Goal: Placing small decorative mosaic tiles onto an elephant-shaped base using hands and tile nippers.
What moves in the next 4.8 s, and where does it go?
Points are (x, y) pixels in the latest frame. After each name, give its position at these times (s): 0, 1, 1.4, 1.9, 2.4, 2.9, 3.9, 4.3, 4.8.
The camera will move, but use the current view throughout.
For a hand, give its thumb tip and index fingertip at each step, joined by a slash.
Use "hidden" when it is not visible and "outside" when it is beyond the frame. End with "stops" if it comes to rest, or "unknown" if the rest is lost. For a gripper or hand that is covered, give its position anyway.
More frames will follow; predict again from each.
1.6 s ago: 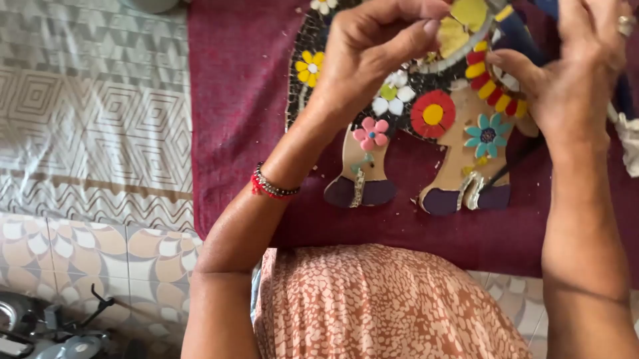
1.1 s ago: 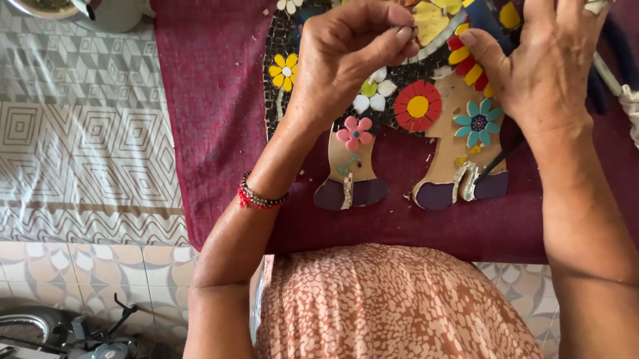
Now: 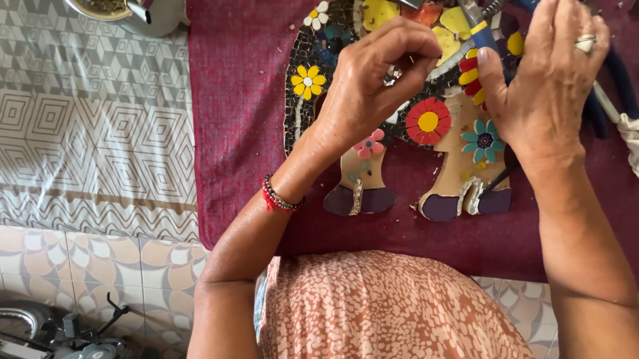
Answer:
small black mosaic tile: (442, 62) (456, 80) (458, 88) (452, 96) (446, 92) (445, 94) (445, 96) (446, 96) hidden
left hand: (433, 56)/(434, 57) (445, 80)/(447, 83) (449, 88)/(447, 81) (380, 29)/(371, 45) (385, 36)/(381, 37) (388, 37)/(382, 37) (386, 40)/(388, 38) stops
right hand: (481, 46)/outside (460, 89)/(463, 79) (463, 84)/(470, 84) (452, 85)/(464, 90) (442, 88)/(454, 89) (442, 88)/(449, 93) (454, 95)/(448, 98) (454, 91)/(451, 97) (442, 96)/(443, 99)

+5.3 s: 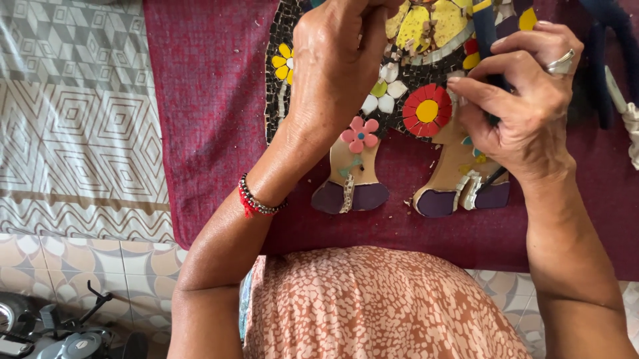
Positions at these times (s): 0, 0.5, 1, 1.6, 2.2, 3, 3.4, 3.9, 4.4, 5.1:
small black mosaic tile: hidden hidden hidden hidden hidden (455, 35) (454, 41) (455, 44) (451, 51) (455, 51)
left hand: (370, 13)/(382, 13) (391, 19)/outside (371, 19)/outside (372, 32)/outside (370, 30)/outside (446, 49)/outside (444, 42)/outside (446, 45)/(437, 7) (446, 54)/(433, 18) (448, 55)/(432, 23)
right hand: (453, 81)/(450, 86) (476, 47)/(487, 54) (433, 14)/(443, 6) (442, 18)/(442, 16) (427, 4)/outside (458, 32)/(465, 26) (458, 27)/(475, 26) (460, 37)/(461, 36) (443, 44)/(461, 42) (458, 46)/(462, 42)

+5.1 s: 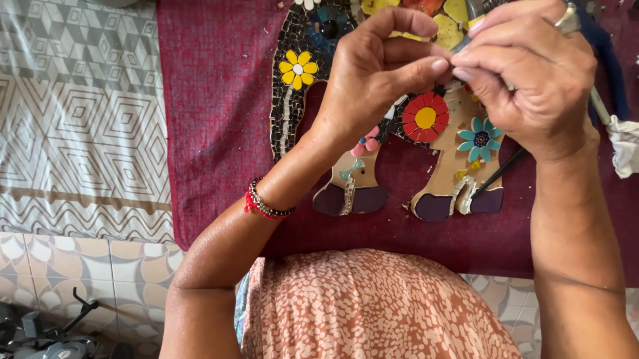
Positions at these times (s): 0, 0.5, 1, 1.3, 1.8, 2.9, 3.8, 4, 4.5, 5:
small black mosaic tile: (450, 64) (448, 86) (445, 86) (445, 86) (444, 85) (443, 86) (452, 94) (457, 94) (462, 94) (468, 91)
left hand: (445, 67)/(430, 37) (390, 33)/(401, 19) (392, 34)/(405, 25) (392, 37)/(406, 28) (392, 37)/(407, 28) (394, 37)/(408, 27) (453, 94)/(444, 60) (455, 96)/(444, 64) (459, 94)/(444, 59) (460, 92)/(449, 60)
right hand: (453, 58)/(457, 56) (450, 84)/(451, 81) (442, 80)/(447, 80) (444, 80)/(447, 79) (444, 79)/(447, 79) (442, 78)/(448, 79) (454, 96)/(457, 88) (459, 99)/(468, 87) (456, 104)/(467, 96) (469, 90)/(476, 91)

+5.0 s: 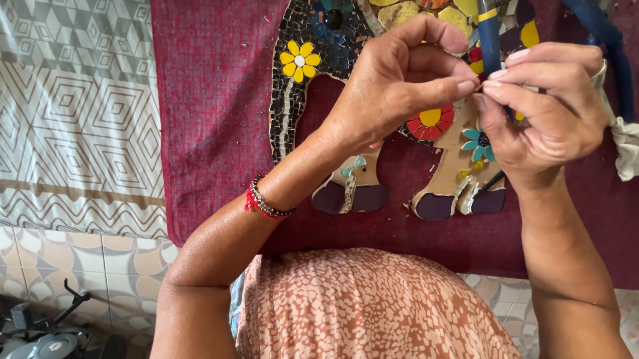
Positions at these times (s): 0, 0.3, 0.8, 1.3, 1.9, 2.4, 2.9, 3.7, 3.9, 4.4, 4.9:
small black mosaic tile: (478, 87) (470, 83) (468, 81) (477, 82) (455, 82) (454, 82) (452, 83) hidden hidden hidden hidden
left hand: (470, 88)/(459, 53) (464, 85)/(445, 51) (464, 81)/(442, 51) (467, 75)/(446, 46) (403, 32)/(417, 16) (404, 34)/(420, 18) (404, 35)/(420, 19) (404, 34)/(419, 19) (404, 34)/(418, 21) (402, 36)/(417, 20) (406, 37)/(422, 23)
right hand: (479, 86)/(486, 87) (469, 87)/(471, 88) (466, 75)/(474, 78) (479, 86)/(490, 75) (452, 80)/(461, 77) (449, 76)/(462, 75) (455, 64)/(460, 76) (458, 74)/(464, 75) (447, 87)/(460, 90) (449, 86)/(456, 87) (448, 85)/(454, 85)

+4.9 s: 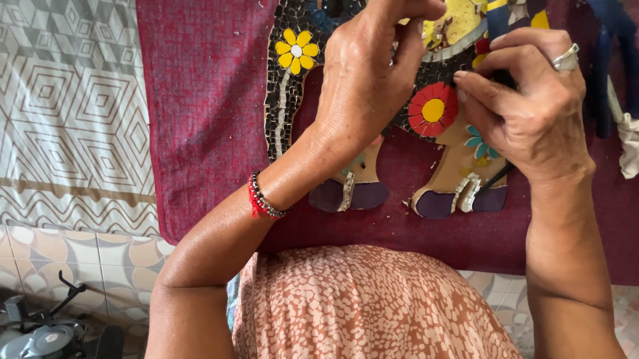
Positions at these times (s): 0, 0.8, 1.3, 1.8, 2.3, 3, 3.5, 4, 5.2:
small black mosaic tile: hidden hidden hidden hidden hidden (482, 89) (522, 76) (483, 84) (467, 77)
left hand: (412, 25)/(431, 11) (376, 7)/outside outside (391, 26)/(384, 36) (409, 38)/(393, 47) (484, 88)/(480, 86) (485, 87)/(511, 65) (479, 88)/(487, 76) (409, 7)/outside
right hand: (454, 77)/(461, 78) (448, 80)/(456, 84) (457, 92)/(446, 90) (514, 74)/(493, 69) (527, 45)/(506, 61) (472, 107)/(482, 98) (534, 70)/(531, 72) (483, 87)/(494, 82) (469, 69)/(472, 74)

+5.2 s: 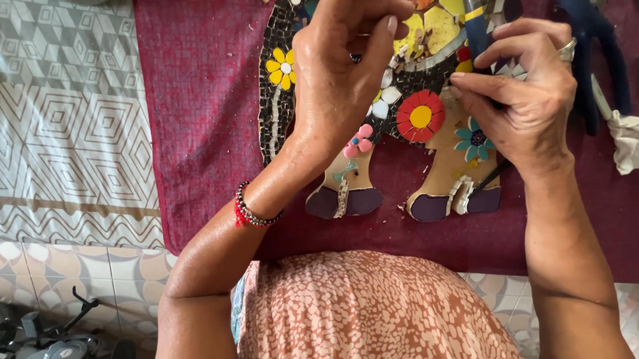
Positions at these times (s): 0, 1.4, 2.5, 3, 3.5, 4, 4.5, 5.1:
left hand: (384, 22)/(394, 8) (388, 29)/(401, 14) (388, 31)/(401, 16) (386, 25)/(398, 13) (371, 24)/(389, 12) (365, 19)/outside (382, 46)/(390, 58) (373, 23)/(389, 31)
right hand: (450, 75)/(454, 80) (443, 75)/(456, 80) (456, 88)/(451, 84) (482, 89)/(470, 69) (445, 83)/(448, 80) (490, 95)/(481, 72) (475, 82)/(468, 73) (488, 81)/(497, 78)

